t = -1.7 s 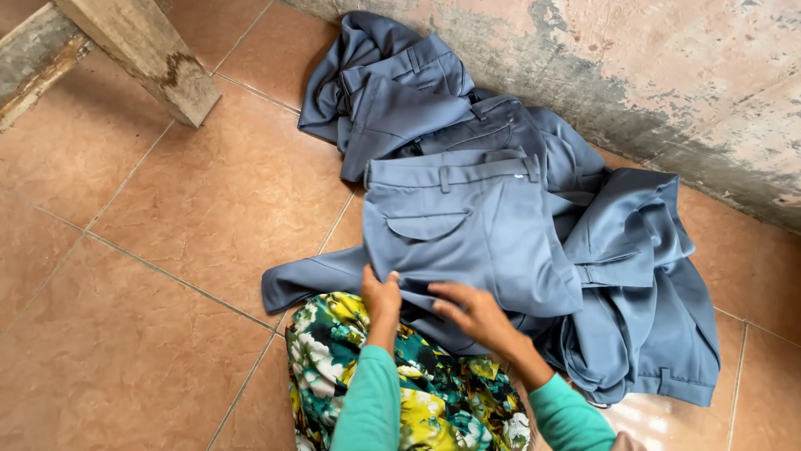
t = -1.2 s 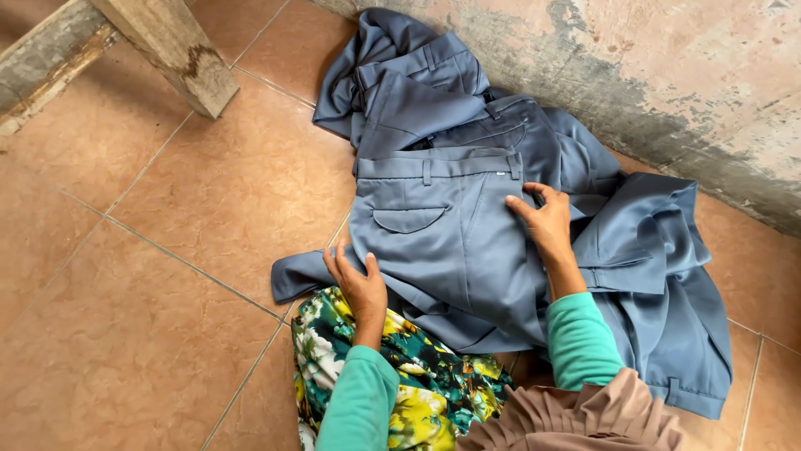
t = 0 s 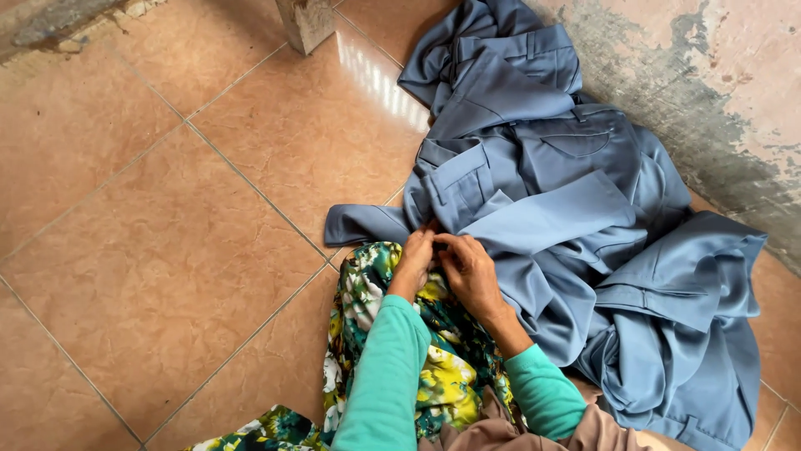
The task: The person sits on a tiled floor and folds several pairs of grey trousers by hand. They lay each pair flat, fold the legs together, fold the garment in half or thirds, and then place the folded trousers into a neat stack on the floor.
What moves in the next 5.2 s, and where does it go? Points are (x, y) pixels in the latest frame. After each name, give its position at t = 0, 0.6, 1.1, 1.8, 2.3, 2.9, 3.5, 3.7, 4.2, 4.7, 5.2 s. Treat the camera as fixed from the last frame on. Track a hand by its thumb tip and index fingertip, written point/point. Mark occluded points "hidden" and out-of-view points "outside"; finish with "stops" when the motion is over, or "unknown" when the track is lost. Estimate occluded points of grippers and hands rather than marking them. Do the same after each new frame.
grey-blue trousers with flap pocket: (501, 232) (490, 230) (471, 221) (373, 199) (306, 247) (247, 290) (210, 316) (209, 317) (173, 326) (158, 349) (139, 350)
left hand: (436, 219)/(437, 221) (411, 210)/(416, 202) (395, 198)/(399, 206) (237, 256)/(237, 262) (160, 375)/(157, 382) outside (182, 376)/(210, 372) (196, 362)/(227, 352) (71, 420)/(93, 392) (99, 440)/(148, 435) (105, 399)/(138, 372)
right hand: (443, 252)/(438, 235) (461, 227)/(472, 196) (427, 264)/(433, 235) (352, 208)/(358, 211) (247, 281)/(224, 274) (246, 336)/(215, 339) (272, 332)/(258, 323) (269, 331)/(265, 330) (308, 300)/(289, 290) (268, 317)/(257, 312) (274, 291)/(261, 290)

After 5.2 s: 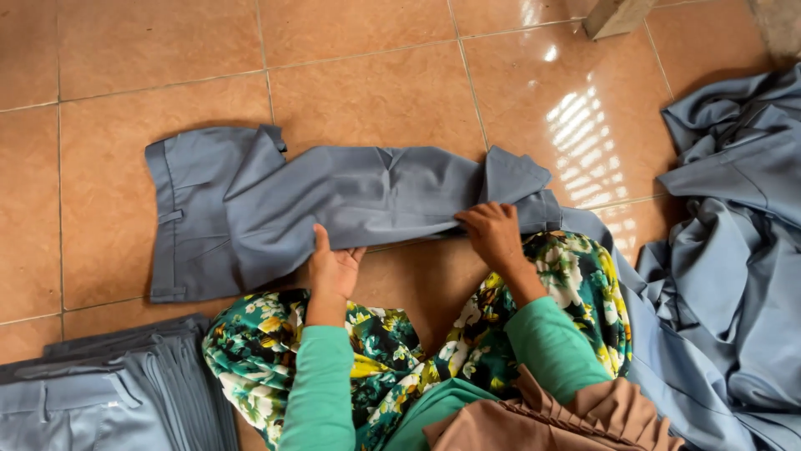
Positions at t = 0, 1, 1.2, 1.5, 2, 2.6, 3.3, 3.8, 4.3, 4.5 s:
grey-blue trousers with flap pocket: (350, 200) (327, 194) (324, 194) (288, 195) (259, 163) (318, 210) (328, 219) (323, 217) (334, 211) (341, 209)
left hand: (312, 221)/(335, 216) (248, 211)/(283, 202) (245, 212)/(280, 200) (176, 214)/(213, 194) (122, 149)/(155, 141) (227, 261)/(230, 277) (390, 237)/(390, 213) (400, 216)/(397, 190) (332, 177)/(323, 155) (332, 177)/(324, 154)
right hand: (467, 223)/(459, 216) (417, 243)/(420, 228) (374, 242)/(390, 238) (411, 222)/(417, 227) (481, 132)/(475, 131) (465, 243)/(457, 243) (398, 231)/(395, 205) (407, 205)/(406, 181) (434, 182)/(438, 159) (460, 185)/(464, 161)

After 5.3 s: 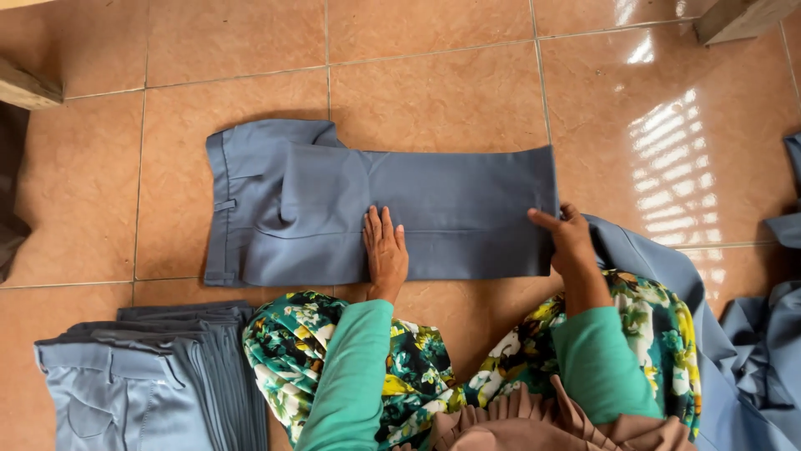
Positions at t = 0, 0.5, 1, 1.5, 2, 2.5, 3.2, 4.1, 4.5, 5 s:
grey-blue trousers with flap pocket: (376, 207) (438, 219) (397, 209) (382, 210) (378, 214) (376, 213) (381, 206) (436, 217) (453, 219) (436, 222)
left hand: (400, 228)/(385, 210) (532, 239)/(523, 216) (425, 203)/(450, 201) (393, 225)/(380, 219) (435, 224)/(426, 201) (438, 208)/(422, 184) (410, 224)/(396, 202) (453, 254)/(449, 229) (506, 235)/(504, 214) (363, 227)/(351, 224)
right hand: (527, 211)/(542, 207) (669, 208)/(647, 194) (472, 198)/(479, 169) (513, 227)/(525, 211) (459, 214)/(459, 192) (487, 193)/(503, 167) (552, 181)/(569, 157) (596, 222)/(604, 206) (534, 220)/(544, 207) (457, 230)/(458, 217)

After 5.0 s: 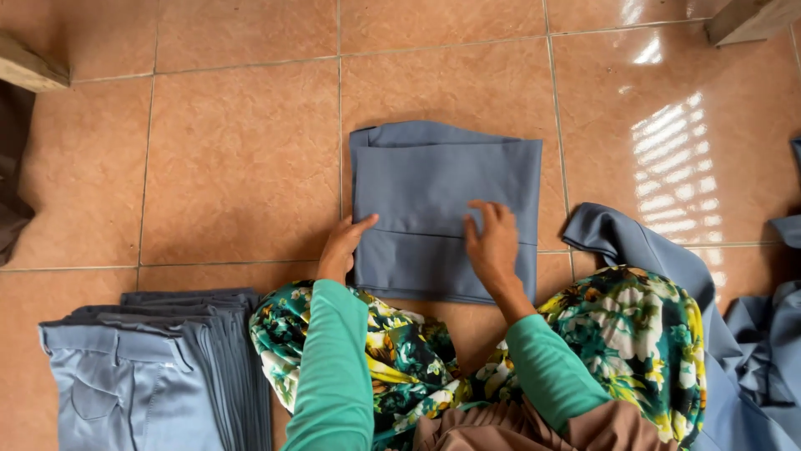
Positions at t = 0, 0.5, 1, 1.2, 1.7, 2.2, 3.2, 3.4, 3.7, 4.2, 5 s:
grey-blue trousers with flap pocket: (444, 213) (446, 211) (445, 207) (444, 206) (447, 209) (443, 208) (451, 215) (422, 230) (372, 247) (432, 199) (449, 213)
left hand: (370, 216)/(358, 214) (399, 231)/(384, 202) (388, 221)/(374, 199) (386, 222)/(372, 199) (386, 223)/(374, 199) (386, 222)/(372, 200) (405, 248)/(380, 245) (377, 265)/(384, 251) (347, 270)/(325, 259) (473, 269)/(480, 297) (417, 253)/(412, 232)
right hand: (466, 220)/(468, 208) (494, 224)/(490, 212) (506, 212)/(515, 188) (483, 205)/(493, 180) (503, 159)/(517, 136) (461, 240)/(469, 209) (482, 308)/(487, 242) (480, 306)/(474, 251) (460, 298)/(446, 277) (487, 243)/(486, 242) (528, 241)/(539, 220)

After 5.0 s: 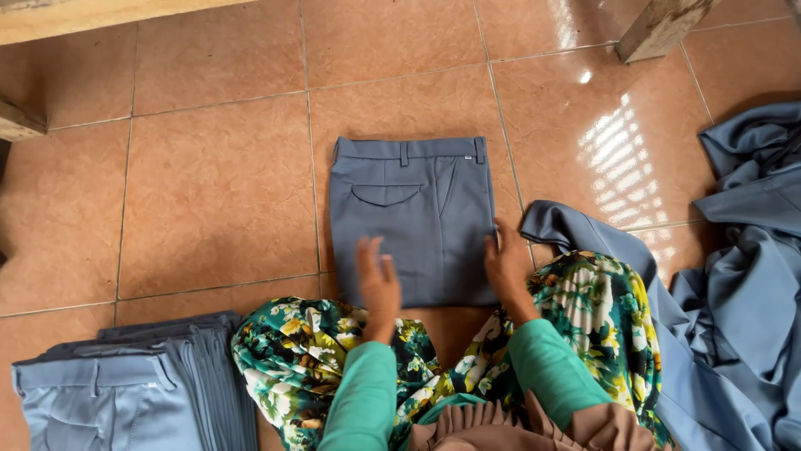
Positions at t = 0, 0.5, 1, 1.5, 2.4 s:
grey-blue trousers with flap pocket: (413, 222) (411, 219) (414, 220) (406, 227) (113, 346)
left hand: (385, 257)/(378, 239) (384, 251)/(369, 230) (438, 296)/(440, 307) (409, 278)/(394, 284) outside
right hand: (486, 239)/(493, 220) (450, 250)/(463, 222) (478, 252)/(498, 221) (463, 244)/(470, 236) (226, 218)/(229, 183)

